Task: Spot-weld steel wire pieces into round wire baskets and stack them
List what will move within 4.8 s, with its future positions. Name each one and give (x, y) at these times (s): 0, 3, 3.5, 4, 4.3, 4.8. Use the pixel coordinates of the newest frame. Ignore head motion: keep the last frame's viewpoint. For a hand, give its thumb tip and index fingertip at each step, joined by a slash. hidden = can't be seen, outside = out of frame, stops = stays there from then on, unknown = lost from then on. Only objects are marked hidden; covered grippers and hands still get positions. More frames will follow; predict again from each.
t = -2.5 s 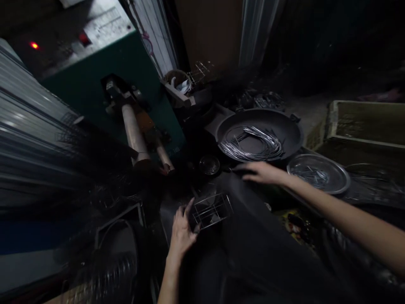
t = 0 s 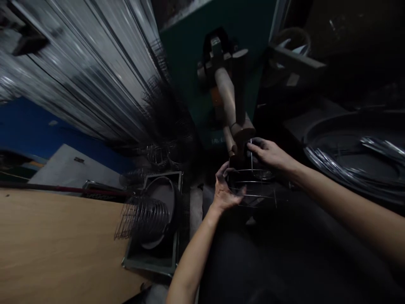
round wire basket: (251, 186) (235, 175) (235, 175) (244, 177) (241, 175) (239, 172)
curved steel wire piece: hidden outside (318, 148) (248, 156) (244, 159) hidden
left hand: (247, 187)/(227, 164) outside (294, 186)/(284, 165) (233, 175)/(213, 154) (227, 172)/(207, 153) (224, 169)/(205, 149)
right hand: (245, 145)/(245, 146) outside (313, 174)/(309, 178) (239, 136)/(243, 141) (233, 135)/(243, 142) unknown

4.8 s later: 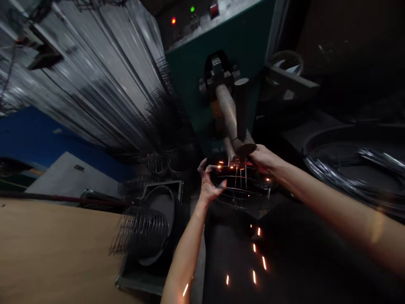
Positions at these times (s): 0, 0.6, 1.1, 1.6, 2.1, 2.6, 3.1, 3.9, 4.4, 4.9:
round wire basket: (240, 183) (295, 230) (282, 267) (286, 278) (287, 275) (289, 274) (292, 256) (252, 190) (246, 184) (248, 185)
left hand: (226, 180)/(207, 160) (293, 282)/(322, 284) (256, 223)/(246, 197) (277, 209)/(268, 194) (278, 205)/(273, 204) (277, 214)/(277, 218) (268, 259)/(261, 223) (240, 198)/(230, 177) (234, 188)/(224, 170) (232, 185)/(223, 166)

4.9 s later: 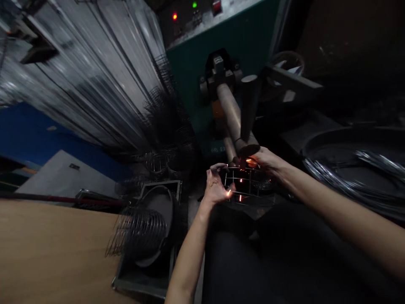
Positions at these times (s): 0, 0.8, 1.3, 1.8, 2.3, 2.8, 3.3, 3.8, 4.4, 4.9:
round wire basket: (247, 184) (241, 184) (240, 184) (249, 192) (275, 211) outside outside outside (295, 293) (295, 284)
left hand: (232, 185)/(223, 165) (227, 184)/(213, 167) (225, 182)/(209, 165) (228, 197)/(221, 172) (268, 199)/(270, 210) (251, 211)/(248, 222) (245, 216)/(255, 202) (250, 207)/(258, 198) (232, 182)/(234, 176) (231, 176)/(232, 171)
right hand: (234, 149)/(244, 153) (234, 149)/(244, 151) (233, 148)/(242, 150) (247, 135)/(257, 141) (283, 232)/(274, 234) (341, 248)/(330, 249) (310, 220)/(315, 236) (301, 219)/(282, 200) (272, 184)/(252, 171) (270, 176)/(252, 165)

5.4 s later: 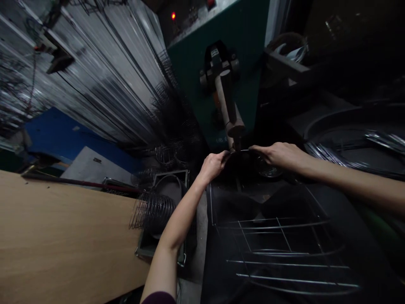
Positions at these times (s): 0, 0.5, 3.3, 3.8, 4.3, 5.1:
round wire basket: (278, 239) (271, 236) (229, 173) (222, 171) stops
left hand: (229, 157)/(230, 155) (228, 156)/(229, 156) (204, 173)/(212, 173) (201, 175)/(207, 177) unknown
right hand: (256, 156)/(250, 150) (255, 153)/(252, 152) (268, 167)/(269, 167) (243, 158)/(247, 160) (241, 158)/(245, 158) (252, 162)/(253, 162)

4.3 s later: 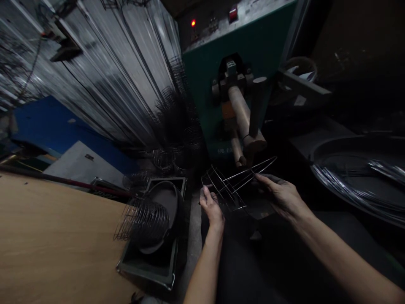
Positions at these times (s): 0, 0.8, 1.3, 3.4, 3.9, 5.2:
round wire basket: (229, 186) (228, 185) (224, 197) (227, 192) (226, 190) (224, 190)
right hand: (252, 175)/(255, 175) (263, 180)/(265, 180) (246, 193)/(243, 191) (266, 178)/(271, 181) (258, 185)/(262, 188) (251, 173)/(256, 174)

